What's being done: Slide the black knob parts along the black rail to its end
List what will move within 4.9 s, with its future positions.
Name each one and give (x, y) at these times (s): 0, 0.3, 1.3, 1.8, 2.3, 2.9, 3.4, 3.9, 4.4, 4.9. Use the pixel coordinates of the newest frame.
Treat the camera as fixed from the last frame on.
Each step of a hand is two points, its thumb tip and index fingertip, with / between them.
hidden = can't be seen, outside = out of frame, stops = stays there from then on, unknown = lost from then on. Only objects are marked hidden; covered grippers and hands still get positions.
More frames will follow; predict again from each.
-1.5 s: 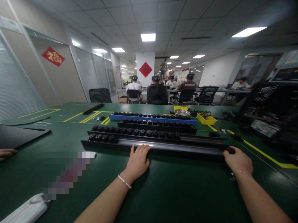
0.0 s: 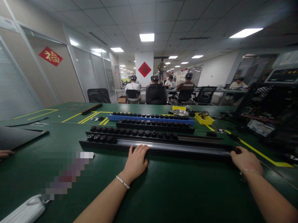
black knob: (237, 151) (241, 151) (262, 158) hidden hidden hidden hidden hidden hidden hidden
black knob: (111, 139) (111, 139) (111, 139) (111, 139) (112, 141) (114, 140) (116, 140) (117, 140) (120, 140) (122, 141)
left hand: (144, 160)/(150, 149) (144, 159)/(150, 149) (144, 159)/(150, 149) (137, 149)/(137, 141) (117, 143)/(116, 141) (119, 144)/(118, 140) (120, 144)/(119, 140) (122, 144)/(121, 141) (124, 145)/(123, 141) (126, 145)/(125, 141)
right hand: (232, 148)/(236, 148) (234, 149)/(238, 149) (251, 155)/(257, 155) unknown

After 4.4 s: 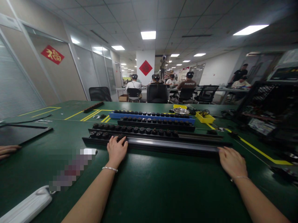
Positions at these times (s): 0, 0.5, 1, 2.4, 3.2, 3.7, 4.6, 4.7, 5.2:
black knob: (122, 137) (124, 138) hidden (132, 138) (135, 139) (136, 139) (138, 139) (140, 140) (143, 140)

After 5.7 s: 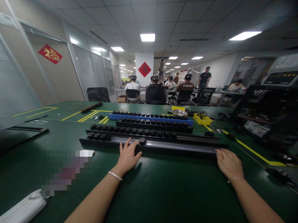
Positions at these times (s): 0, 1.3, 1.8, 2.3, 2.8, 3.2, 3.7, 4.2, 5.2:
black knob: (142, 142) (145, 142) (146, 142) (147, 142) (149, 142) (150, 142) (150, 142) (153, 143) (157, 143)
left hand: (139, 152)/(139, 143) (141, 154)/(142, 145) (143, 156)/(144, 145) (144, 158)/(145, 145) (145, 159)/(146, 145) (145, 159)/(147, 146) (145, 160)/(147, 145) (145, 159)/(146, 146) (143, 157)/(146, 147)
right hand: (218, 151)/(215, 151) (218, 152)/(215, 151) (200, 149)/(199, 144) (159, 148)/(158, 141) (149, 146)/(150, 139) (148, 144)/(151, 139) (149, 143)/(151, 140) (153, 143)/(155, 140) (156, 143)/(159, 141)

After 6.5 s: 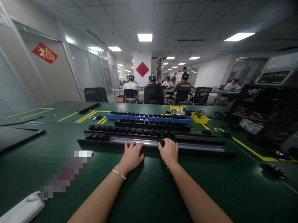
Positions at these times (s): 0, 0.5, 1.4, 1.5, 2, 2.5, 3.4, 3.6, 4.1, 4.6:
black knob: (162, 142) (163, 142) (168, 143) (168, 143) (169, 143) (171, 143) (176, 144) (177, 144) (179, 144) (182, 144)
right hand: (160, 143)/(162, 140) (162, 143)/(164, 141) (166, 143)/(168, 141) (166, 143)/(168, 141) (168, 143)/(170, 141) (170, 143)/(172, 141) (173, 144)/(175, 142) (174, 144)/(176, 142) (177, 144)/(179, 142) (180, 144)/(182, 141)

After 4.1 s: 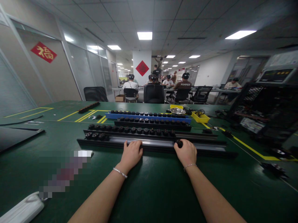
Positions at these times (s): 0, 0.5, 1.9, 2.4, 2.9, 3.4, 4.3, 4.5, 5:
black knob: (179, 143) (182, 143) (187, 144) (188, 144) (190, 145) (193, 145) (200, 145) (202, 145) (204, 146)
right hand: (177, 144)/(179, 141) (180, 144)/(182, 141) (184, 144)/(187, 143) (186, 144)/(189, 143) (187, 144)/(190, 143) (190, 145)/(193, 144) (197, 145)/(200, 144) (198, 145)/(202, 145) (200, 145)/(204, 145)

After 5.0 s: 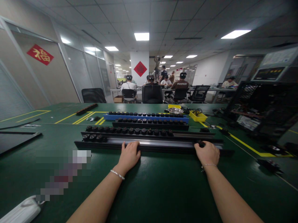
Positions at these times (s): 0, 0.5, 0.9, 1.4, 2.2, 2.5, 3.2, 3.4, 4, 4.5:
black knob: (201, 144) (204, 144) (205, 144) (207, 145) (209, 144) (210, 145) (214, 145) (215, 146) (219, 146) (221, 145)
right hand: (197, 143)/(202, 143) (200, 144)/(205, 143) (201, 144)/(207, 143) (204, 144)/(209, 143) (205, 144)/(211, 143) (206, 144)/(211, 144) (209, 144)/(213, 145) (210, 144)/(215, 145) (214, 145)/(219, 146) (215, 143)/(222, 145)

